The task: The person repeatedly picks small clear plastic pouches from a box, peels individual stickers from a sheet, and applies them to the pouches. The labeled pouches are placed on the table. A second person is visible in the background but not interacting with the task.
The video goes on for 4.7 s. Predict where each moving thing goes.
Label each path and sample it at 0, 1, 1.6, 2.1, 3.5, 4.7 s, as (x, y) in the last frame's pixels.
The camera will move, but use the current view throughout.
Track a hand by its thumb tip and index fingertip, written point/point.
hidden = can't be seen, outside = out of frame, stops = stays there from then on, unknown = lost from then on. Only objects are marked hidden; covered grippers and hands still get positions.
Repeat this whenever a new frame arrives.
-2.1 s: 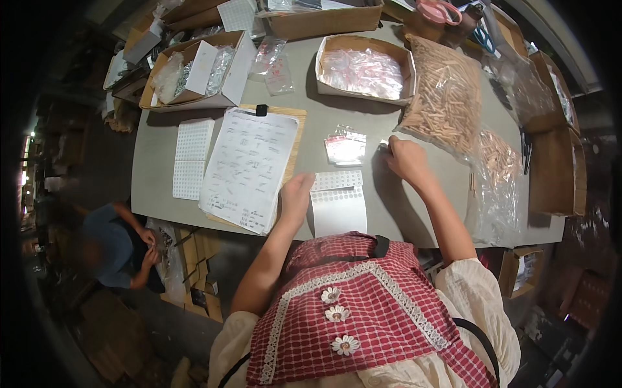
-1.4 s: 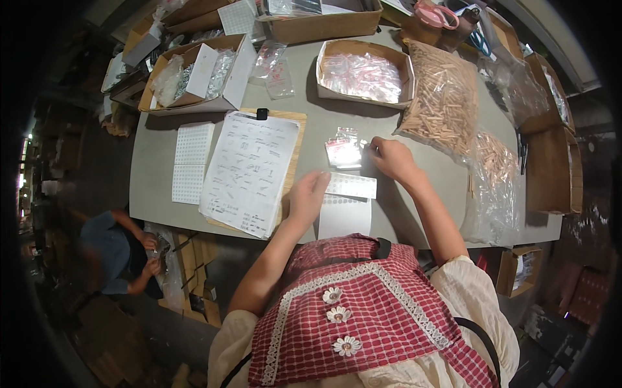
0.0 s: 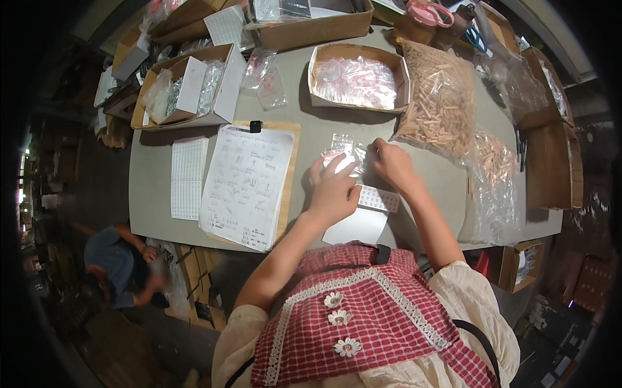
white sticker sheet: (363, 213) (375, 218) (375, 219) (379, 221) (384, 218) (386, 217)
left hand: (356, 188)/(350, 192) (371, 195)/(364, 195) (368, 196)/(363, 196) (369, 202)/(364, 202) stops
right hand: (368, 156)/(377, 152) (363, 162)/(353, 146) (377, 130)/(377, 107) (379, 99)/(374, 70) (350, 93)/(350, 55) (416, 91)/(417, 56)

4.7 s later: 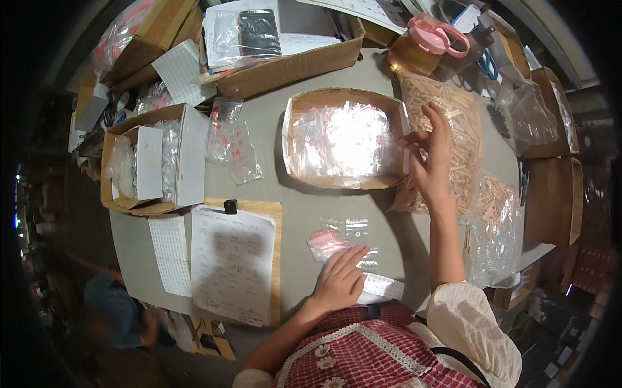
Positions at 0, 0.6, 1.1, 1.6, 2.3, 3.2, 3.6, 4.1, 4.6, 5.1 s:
white sticker sheet: (379, 290) (377, 291) (374, 290) (367, 295) (355, 298) (288, 273) (290, 279) stops
small clear plastic pouch: (395, 152) (368, 244) (368, 262) (365, 263) (367, 231) (371, 141) hidden hidden hidden hidden
small clear plastic pouch: hidden hidden hidden hidden hidden hidden hidden (376, 152) (402, 138) (400, 136)
left hand: (363, 275)/(358, 277) (361, 276)/(356, 272) (359, 285)/(360, 280) (358, 282)/(360, 275) (328, 287)/(332, 283) (248, 261)/(248, 257) (251, 268)/(251, 264) stops
right hand: (417, 151)/(423, 107) (377, 233)/(376, 205) (376, 259)/(370, 237) (374, 261)/(369, 238) (379, 230)/(381, 225) (381, 132)/(383, 128) (386, 173)/(373, 140) (391, 153)/(382, 136) (410, 125)/(407, 114) (406, 122)/(403, 111)

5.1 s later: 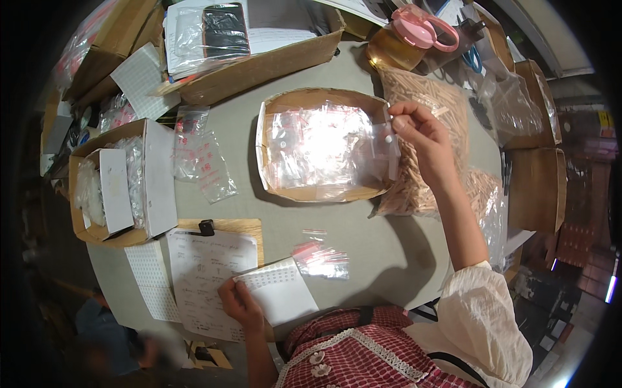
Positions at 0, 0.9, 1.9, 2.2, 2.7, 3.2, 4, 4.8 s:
small clear plastic pouch: (386, 139) (360, 125) hidden hidden hidden hidden hidden hidden
small clear plastic pouch: hidden hidden (304, 129) (329, 116) (350, 106) hidden hidden hidden
right hand: (393, 124)/(388, 112) (366, 117)/(355, 110) (304, 129)/(311, 115) (343, 112)/(334, 110) (371, 125)/(354, 98) (323, 159)/(309, 141) (359, 167)/(318, 145) (369, 124)/(353, 124)

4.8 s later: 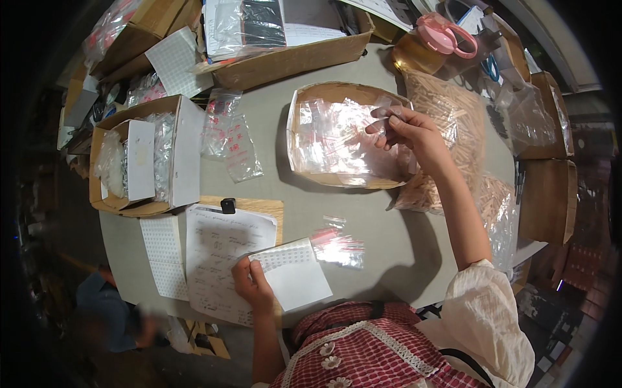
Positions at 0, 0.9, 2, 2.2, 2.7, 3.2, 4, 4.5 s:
small clear plastic pouch: hidden (321, 140) (327, 137) (353, 129) hidden hidden hidden hidden
small clear plastic pouch: hidden hidden (309, 272) (309, 272) (309, 272) (309, 272) (326, 288) (362, 271)
left hand: (254, 264)/(253, 260) (253, 265)/(251, 261) (254, 264)/(252, 260) (252, 264)/(249, 259) (252, 262)/(249, 257) (249, 261)/(245, 255) (247, 251)/(246, 247) (249, 252)/(251, 248)
right hand: (392, 120)/(377, 119) (326, 143)/(324, 133) (335, 133)/(335, 131) (358, 127)/(351, 129) (387, 137)/(365, 114) (348, 219)/(333, 195) (345, 278)/(333, 269) (372, 264)/(362, 241)

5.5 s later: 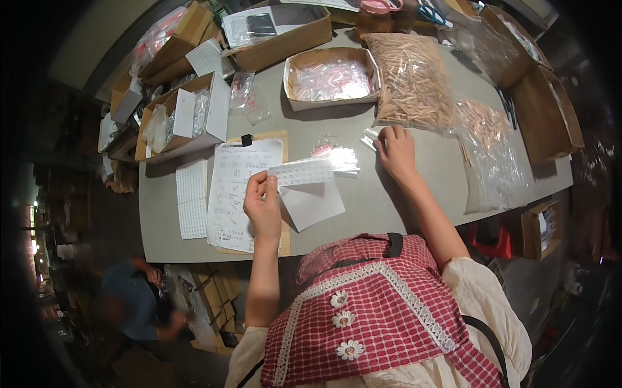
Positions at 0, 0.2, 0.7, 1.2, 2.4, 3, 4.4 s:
white sticker sheet: (309, 192) (316, 201) (338, 210) (336, 211) (350, 202) (343, 204) (294, 196)
small clear plastic pouch: (371, 140) (364, 149) (364, 149) (364, 149) (368, 156) (365, 154) (369, 150)
left hand: (271, 179)/(269, 175) (281, 179)/(280, 176) (314, 178)/(315, 180) (321, 172)/(322, 179) (338, 176)/(333, 178) (318, 182)/(318, 181) (245, 189)/(248, 189)
right hand: (378, 141)/(381, 137) (372, 151)/(374, 151) (339, 172)/(336, 158) (336, 180)/(331, 167) (377, 154)/(376, 155) (372, 152)/(373, 145) (381, 156)/(378, 151)

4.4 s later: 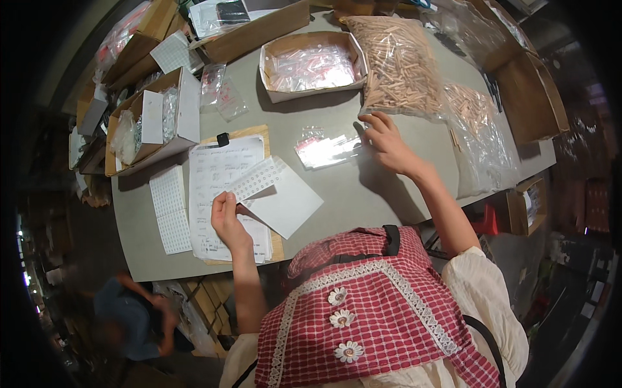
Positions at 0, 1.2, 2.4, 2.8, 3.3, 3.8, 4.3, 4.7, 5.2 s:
white sticker sheet: (280, 196) (305, 192) (318, 202) (322, 200) (314, 204) (313, 207) (293, 213) stops
small clear plastic pouch: hidden hidden hidden hidden hidden (336, 147) (334, 147) (350, 139) (344, 141)
left hand: (226, 194)/(230, 193) (258, 184)/(261, 184) (305, 188)/(294, 152) (307, 193)/(298, 185) (307, 187)/(304, 183) (305, 185)/(301, 183) (269, 187)/(269, 187) stops
right hand: (370, 145)/(366, 140) (353, 75)/(358, 75) (367, 188)/(329, 179) (339, 186)/(337, 174) (338, 181)/(339, 169) (336, 186)/(330, 178) (352, 158)/(344, 152) (358, 140)/(359, 136) (350, 142)/(353, 133)

